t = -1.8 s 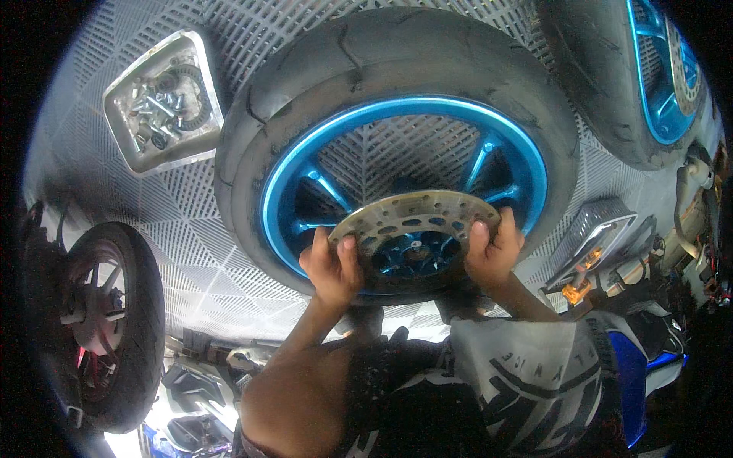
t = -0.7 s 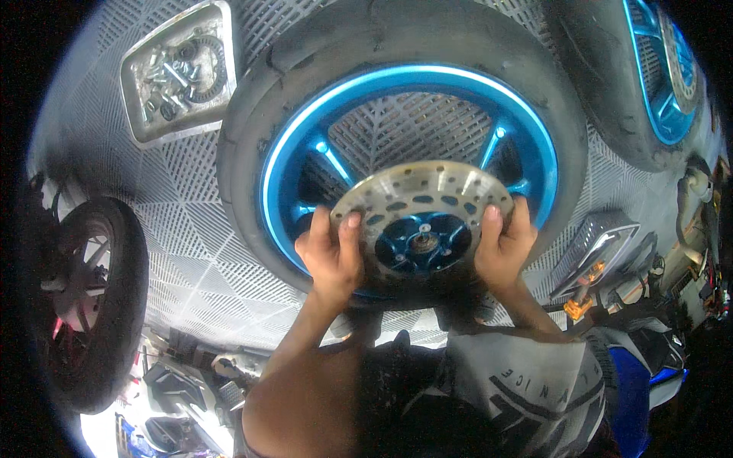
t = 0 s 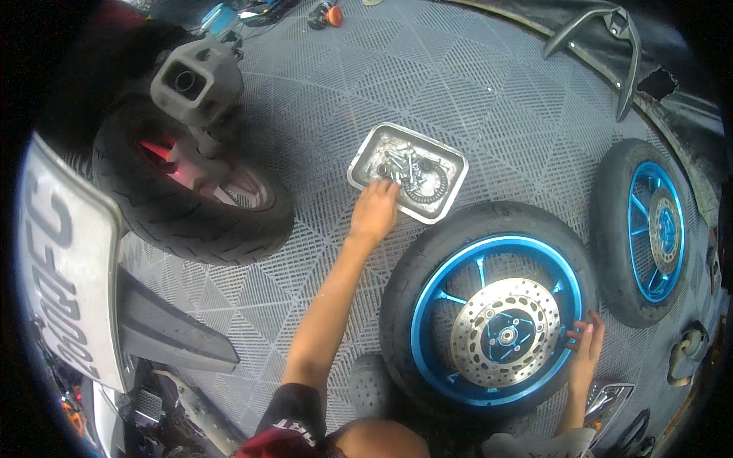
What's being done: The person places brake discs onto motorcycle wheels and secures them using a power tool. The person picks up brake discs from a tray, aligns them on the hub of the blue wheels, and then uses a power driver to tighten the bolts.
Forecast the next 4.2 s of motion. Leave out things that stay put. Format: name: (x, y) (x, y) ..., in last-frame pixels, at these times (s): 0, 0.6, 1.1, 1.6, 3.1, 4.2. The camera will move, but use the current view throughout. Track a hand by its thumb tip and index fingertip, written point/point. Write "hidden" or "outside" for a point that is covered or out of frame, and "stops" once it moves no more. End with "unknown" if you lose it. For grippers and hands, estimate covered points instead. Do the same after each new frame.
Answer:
silver disc bolt: hidden (407, 169) (494, 341) (503, 303) (507, 312) (498, 310)
silver disc bolt: hidden hidden hidden hidden (425, 275) (502, 360)
left hand: (396, 195)/(396, 187) (423, 185)/(421, 183) (481, 344)/(498, 323) (392, 221)/(386, 198) (427, 284)/(427, 272) (489, 375)/(497, 369)
right hand: (593, 326)/(593, 314) (562, 340)/(566, 330) (499, 343)/(499, 331) (507, 324)/(502, 309) (508, 312)/(514, 307) (509, 271)/(523, 271)

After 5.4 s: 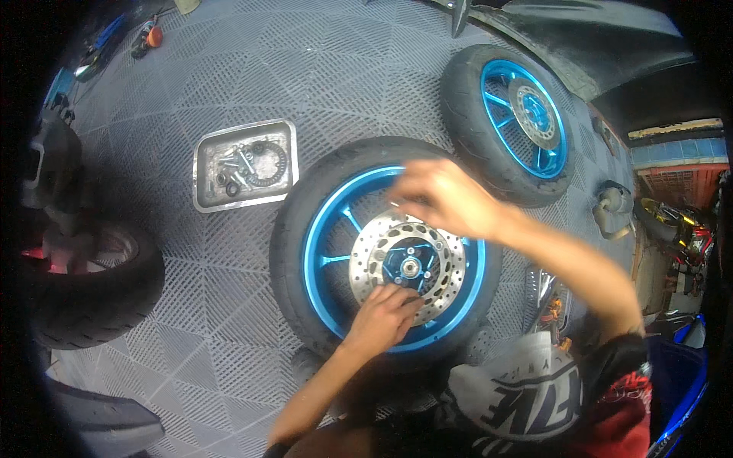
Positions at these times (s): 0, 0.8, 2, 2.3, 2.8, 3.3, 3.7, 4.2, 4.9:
silver disc bolt: (384, 244) (384, 244) (384, 244) (384, 244) (386, 245) (388, 246) (371, 250) stops
silver disc bolt: (395, 206) (433, 247) (432, 245) (431, 245) (443, 243) hidden hidden hidden (445, 253)
left hand: (412, 316)/(422, 305) (410, 316)/(415, 299) (361, 247)/(355, 226) (361, 248)/(355, 225) (383, 258)/(386, 242) (372, 269)/(351, 224) (362, 265)/(357, 250) (360, 268)/(356, 254) (378, 308)/(377, 304)
right hand: (404, 209)/(396, 198) (443, 255)/(440, 244) (433, 254)/(442, 245) (431, 255)/(448, 247) (440, 252)/(444, 248) (403, 266)/(398, 251) (386, 264)/(382, 257) (375, 264)/(381, 251) (419, 313)/(415, 303)

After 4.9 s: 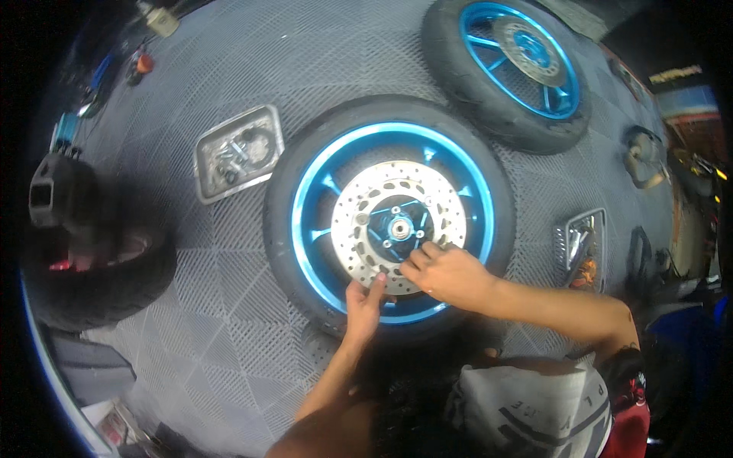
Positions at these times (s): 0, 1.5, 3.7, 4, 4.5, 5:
orange cordless impact driver: (585, 276) (635, 254) (635, 223) (634, 220) (622, 213) (611, 222)
chrome socket: hidden hidden (583, 227) (583, 225) (582, 224) (604, 231)
left hand: (379, 277)/(380, 273) (577, 250)/(557, 229) (564, 260)/(569, 212) (566, 260)/(569, 213) (565, 255)/(566, 210) (557, 270)/(561, 234)
right hand: (420, 278)/(414, 267) (559, 286)/(573, 260) (577, 216)/(569, 227) (589, 207)/(579, 223) (569, 215)/(567, 219) (597, 227)/(596, 238)

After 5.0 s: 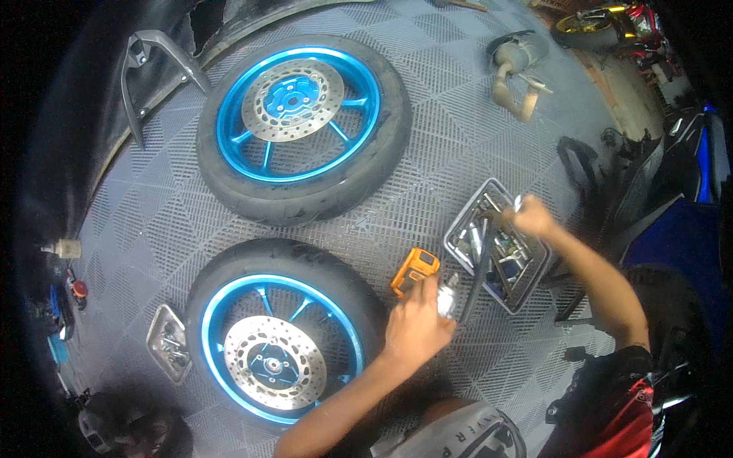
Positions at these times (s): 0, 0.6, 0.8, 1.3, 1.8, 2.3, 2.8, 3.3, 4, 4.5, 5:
orange cordless impact driver: (433, 295) (440, 281) (433, 280) (434, 274) (440, 274) (467, 260) (444, 229) (387, 334) (359, 356) (366, 377) (367, 396)
dark hex bit socket: hidden (454, 241) (449, 246) (445, 246) (448, 245) (460, 201) (383, 202) (227, 368) (243, 404) (252, 404) (287, 362)
left hand: (448, 316)/(435, 278) (448, 300)/(429, 264) (440, 296)/(423, 259) (439, 294)/(423, 260) (447, 290)/(427, 263) (467, 197)/(452, 187) (388, 203)/(397, 196) (212, 344)/(208, 366) (227, 390)/(229, 398) (227, 388)/(246, 395) (263, 381)/(294, 370)
right hand: (505, 208)/(514, 216) (456, 216)/(442, 218) (450, 220)/(440, 226) (450, 226)/(442, 233) (459, 227)/(442, 237) (472, 212)/(460, 213) (433, 252)/(432, 240) (370, 365)/(364, 354) (353, 391)/(361, 388) (357, 396)/(354, 382) (378, 384)/(375, 362)

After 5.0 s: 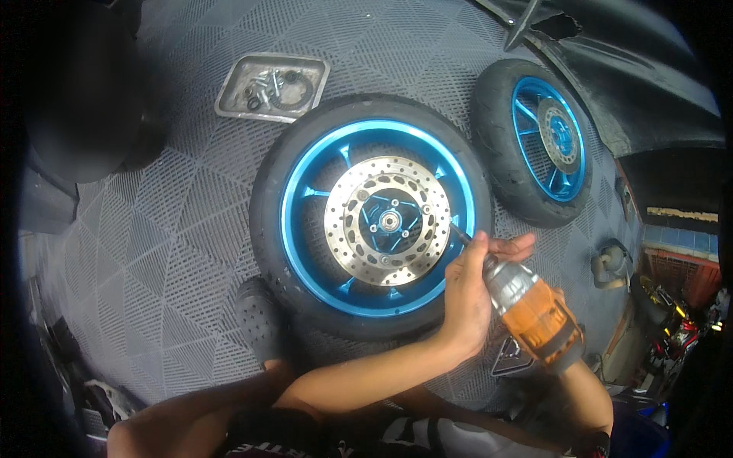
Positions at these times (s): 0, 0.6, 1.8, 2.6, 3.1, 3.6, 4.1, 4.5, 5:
orange cordless impact driver: (536, 315) (508, 233) (495, 235) (485, 230) (487, 232) (479, 217) (534, 210) (477, 334) (466, 326)
dark hex bit socket: (465, 238) (442, 214) (446, 224) (439, 225) (439, 220) (425, 241) (411, 263) (399, 280) hidden
left hand: (480, 232)/(510, 252) (444, 206)/(473, 213) (551, 229)/(528, 201) (525, 225)/(519, 213) (534, 223)/(519, 196) (432, 177)/(470, 197) (508, 184)/(504, 155) (471, 340)/(476, 283) (452, 327)/(460, 281)
right hand: (507, 318)/(508, 303) (487, 264)/(484, 259) (508, 263)/(504, 238) unknown

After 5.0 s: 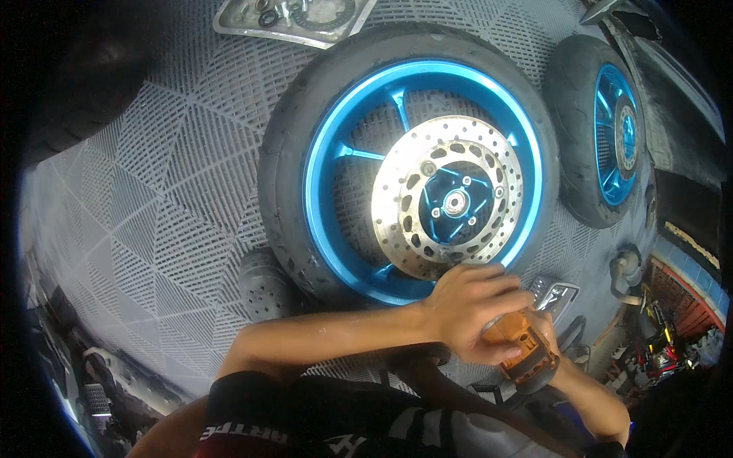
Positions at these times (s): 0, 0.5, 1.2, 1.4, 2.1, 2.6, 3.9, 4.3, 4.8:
orange cordless impact driver: (515, 343) (515, 336) (513, 363) (519, 361) (505, 320) (498, 318) (501, 330) (500, 336) (487, 315)
left hand: (507, 350)/(526, 301) (494, 345)/(519, 280) (500, 355)/(527, 315) (507, 348)/(528, 309) (571, 356)/(565, 335) (563, 365)/(560, 341) (530, 385)/(545, 347) (519, 390)/(537, 344) (455, 346)/(484, 262)
right hand: (496, 347)/(497, 323) (528, 336)/(531, 308) (523, 333)/(522, 319) (523, 337)/(524, 323) (523, 339)/(534, 325) (515, 343)/(526, 331) (513, 332)/(521, 317) (511, 329)/(518, 308) (510, 326)/(511, 292)

